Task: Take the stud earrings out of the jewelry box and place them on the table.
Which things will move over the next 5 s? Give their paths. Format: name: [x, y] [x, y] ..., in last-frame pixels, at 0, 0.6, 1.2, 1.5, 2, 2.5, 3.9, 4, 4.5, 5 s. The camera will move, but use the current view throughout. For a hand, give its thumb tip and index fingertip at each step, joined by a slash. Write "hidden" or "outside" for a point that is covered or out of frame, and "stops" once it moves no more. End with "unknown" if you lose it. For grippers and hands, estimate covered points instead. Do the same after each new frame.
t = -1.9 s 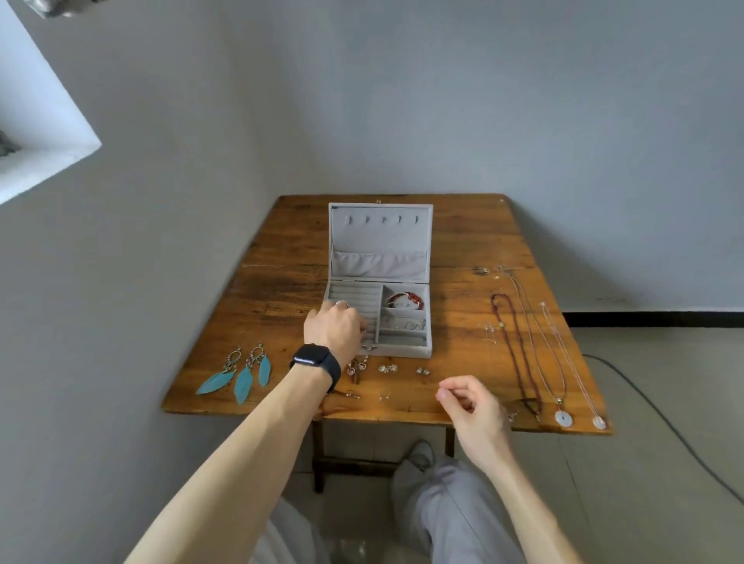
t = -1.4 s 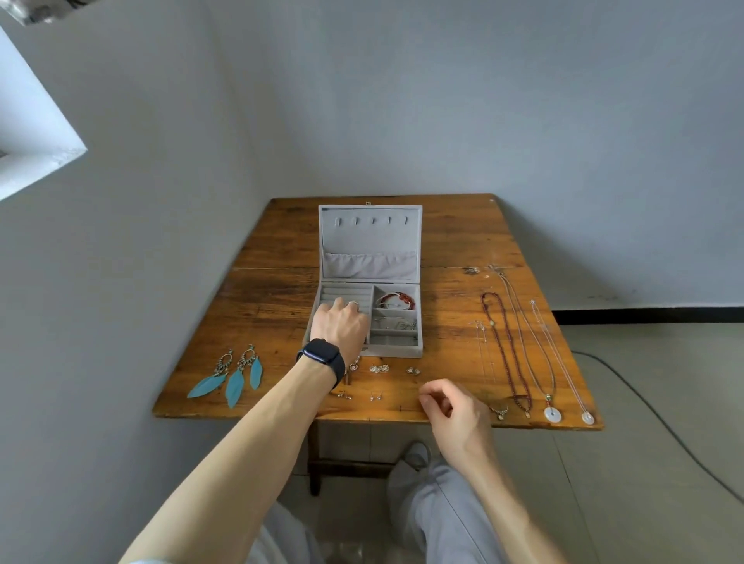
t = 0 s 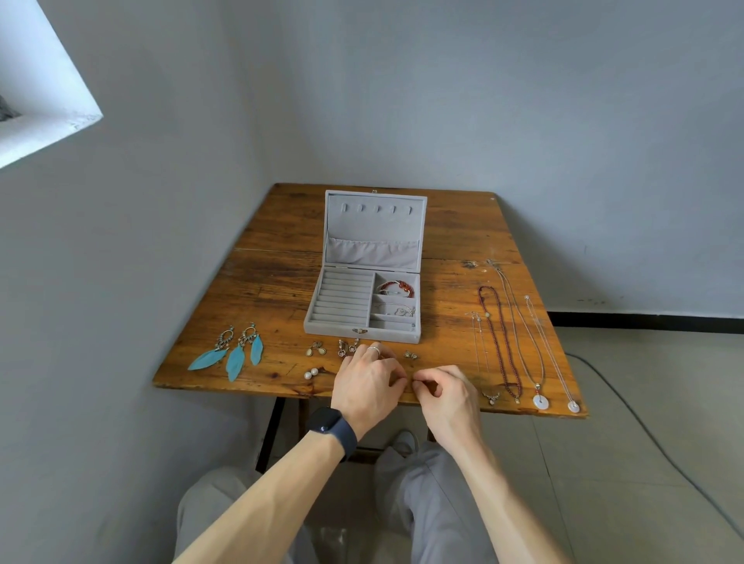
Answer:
red bead bracelet: [396, 288] [396, 288] [396, 288] [396, 288] [396, 288] [394, 289] [455, 286] [447, 286] [442, 291] [442, 291]
silver bracelet with red beads: [393, 290] [393, 290] [393, 290] [387, 286] [399, 277] [439, 356] [433, 370] [433, 368] [430, 371] [435, 350]
left hand: [405, 372]/[403, 371] [407, 375]/[404, 369] [347, 310]/[341, 285] [347, 310]/[344, 286] [345, 310]/[341, 286] [376, 284]/[370, 275] [451, 266]/[446, 271] [443, 268]/[436, 272] [418, 283]/[417, 271] [374, 298]/[371, 272]
right hand: [418, 385]/[414, 378] [415, 384]/[414, 373] [414, 339]/[410, 329] [397, 283]/[391, 280] [400, 269]/[396, 270] [449, 352]/[447, 346] [444, 359]/[443, 354] [443, 360]/[443, 353] [444, 362]/[441, 357] [443, 332]/[442, 338]

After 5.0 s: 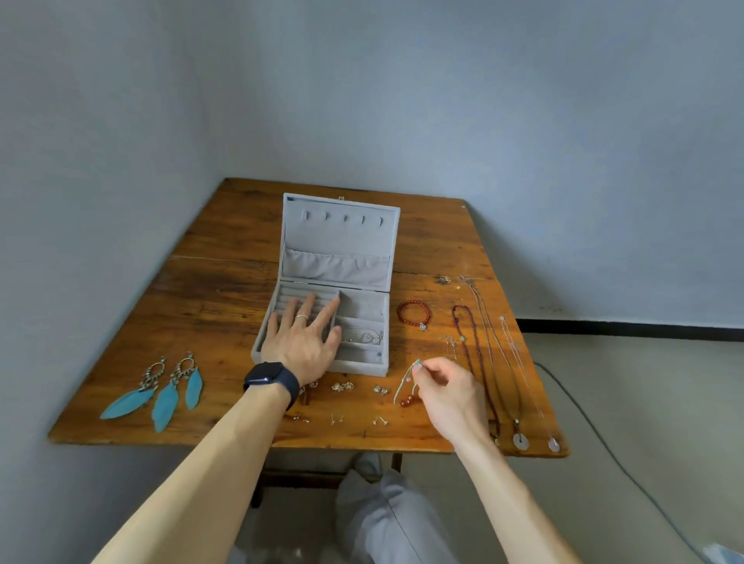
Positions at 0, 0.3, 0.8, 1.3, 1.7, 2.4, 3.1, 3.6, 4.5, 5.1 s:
silver bracelet with red beads: [407, 385] [411, 338] [413, 343] [417, 342] hidden hidden hidden [418, 343] stops
thin silver bangle: [366, 337] [366, 337] [366, 337] [366, 337] [366, 337] [346, 330] [405, 331] [456, 390] [413, 378] [420, 380]
fine silver chain bracelet: hidden hidden hidden hidden hidden hidden hidden [382, 349] [329, 360] [344, 389]
left hand: [337, 322]/[335, 290] [332, 322]/[329, 289] [332, 323]/[328, 290] [330, 320]/[328, 291] [318, 328]/[324, 301] [316, 326]/[321, 297] [322, 322]/[324, 304] [381, 333]/[377, 334] [333, 329]/[336, 338] [357, 348]/[359, 356]
right hand: [416, 364]/[415, 371] [418, 324]/[414, 330] [424, 329]/[432, 327] [417, 349]/[431, 337] [372, 323]/[372, 319] [341, 308]/[344, 321] [410, 311]/[403, 307] [449, 372]/[450, 367] [428, 367]/[425, 362] [436, 372]/[441, 363]

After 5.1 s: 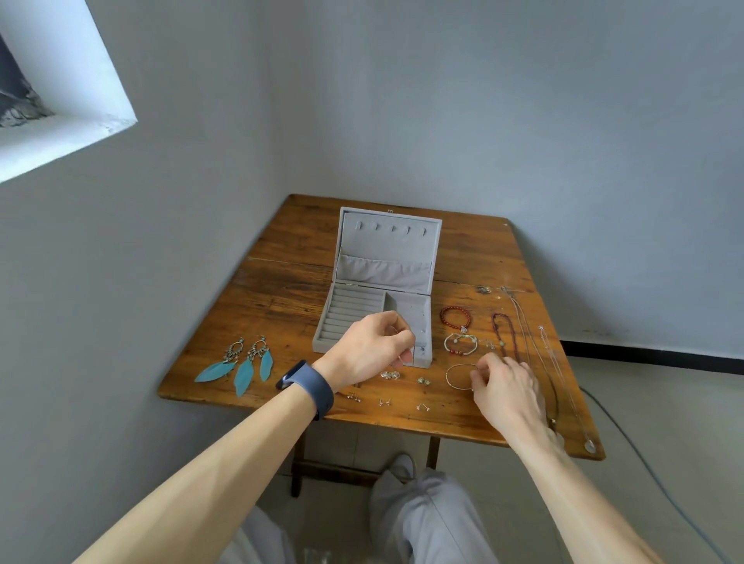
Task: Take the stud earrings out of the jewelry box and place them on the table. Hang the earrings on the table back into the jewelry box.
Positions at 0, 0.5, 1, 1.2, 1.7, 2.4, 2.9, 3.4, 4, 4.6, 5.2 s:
fine silver chain bracelet: [406, 356] [436, 390] [471, 423] [471, 424] [463, 423] [463, 423] [463, 423] [463, 423] [463, 423] [463, 423] hidden
left hand: [411, 335]/[411, 342] [428, 367]/[425, 380] [447, 410]/[443, 414] [443, 393]/[438, 399] [365, 393]/[361, 371] [318, 410]/[307, 374] [319, 412]/[306, 377] [320, 411]/[307, 377] [320, 412]/[307, 377] [277, 379]/[278, 355] [238, 327]/[235, 317]
right hand: [477, 368]/[482, 362] [436, 390]/[429, 390] [480, 421]/[475, 420] [480, 407]/[474, 406] [479, 401]/[480, 389] [437, 427]/[448, 391] [450, 445]/[455, 412] [464, 426]/[465, 406] [480, 435]/[481, 413] [334, 388]/[331, 368] [257, 324]/[263, 314]

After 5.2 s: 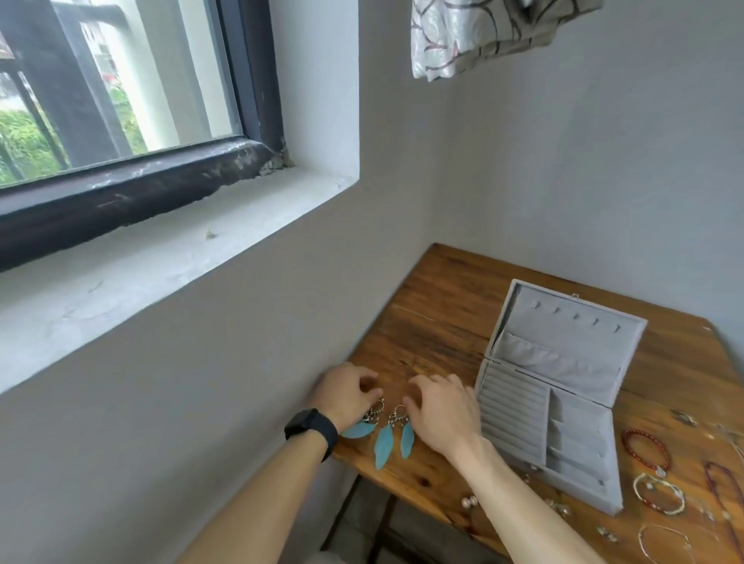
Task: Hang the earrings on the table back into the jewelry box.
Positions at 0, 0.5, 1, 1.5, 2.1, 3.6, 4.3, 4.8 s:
turquoise feather earring: [364, 423] [364, 420] [419, 407] [507, 412] [512, 360] [504, 355] [509, 352] [501, 353]
turquoise feather earring: [394, 436] [399, 427] [480, 432] [595, 446] [550, 352] [540, 381] [529, 346] [525, 359]
left hand: [382, 387]/[379, 373] [379, 382]/[378, 383] [431, 358]/[428, 361] [530, 358]/[528, 359] [518, 328]/[498, 309] [528, 325]/[527, 327] [508, 321]/[507, 308] [505, 317]/[496, 302]
right hand: [404, 391]/[408, 379] [403, 387]/[398, 391] [480, 381]/[475, 379] [596, 377]/[590, 378] [547, 302]/[548, 299] [532, 333]/[527, 337] [533, 303]/[529, 316] [528, 311]/[524, 324]

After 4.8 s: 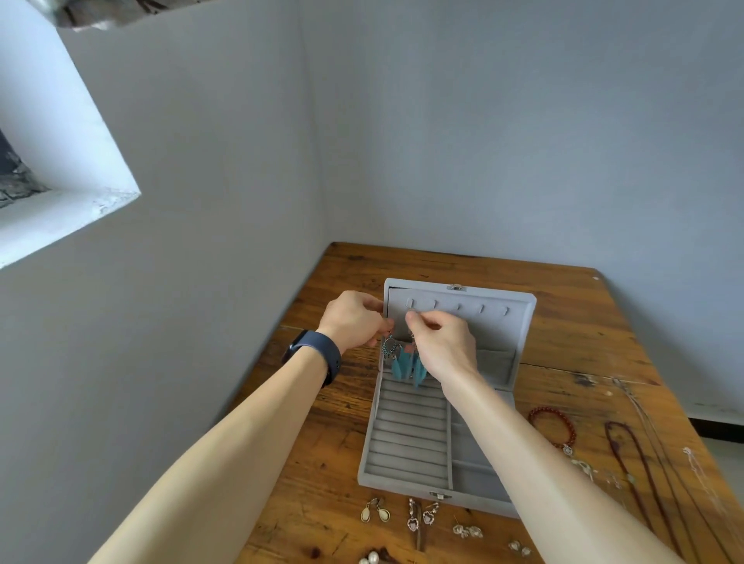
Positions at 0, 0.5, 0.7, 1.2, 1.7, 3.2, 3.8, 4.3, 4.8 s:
turquoise feather earring: [395, 359] [398, 358] [398, 359] [397, 360] [398, 359] [417, 371] [439, 344] [432, 353] [426, 362]
turquoise feather earring: [417, 363] [432, 336] [428, 337] [414, 334] [409, 332] hidden [407, 333] stops
left hand: [392, 318]/[383, 302] [390, 319]/[383, 303] [390, 319]/[383, 303] [390, 320]/[383, 303] [392, 320]/[383, 304] [413, 316]/[414, 311] [410, 299]/[400, 292] [393, 316]/[389, 294] [384, 318]/[382, 301]
right hand: [412, 308]/[410, 324] [454, 324]/[457, 323] [456, 327]/[458, 323] [437, 343]/[440, 342] [419, 346]/[422, 345] [412, 327]/[410, 321] [436, 320]/[432, 322] [419, 300]/[416, 306] [410, 315]/[406, 323]

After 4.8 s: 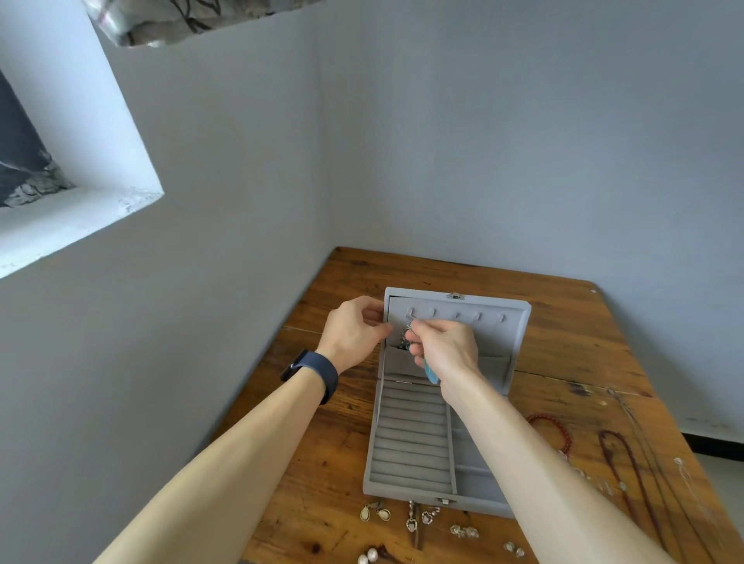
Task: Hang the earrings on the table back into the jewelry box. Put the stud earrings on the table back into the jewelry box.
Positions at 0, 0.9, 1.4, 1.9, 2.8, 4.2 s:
turquoise feather earring: [428, 365] [413, 334] stops
left hand: [388, 322]/[386, 306] [389, 321]/[387, 308] [391, 320]/[385, 299] [392, 314]/[388, 295] [397, 407]/[384, 371] [371, 495]/[376, 484]
right hand: [414, 319]/[410, 327] [433, 361]/[423, 348] [423, 378]/[425, 351] [428, 386]/[428, 351] [469, 494]/[483, 457] [384, 503]/[383, 491]

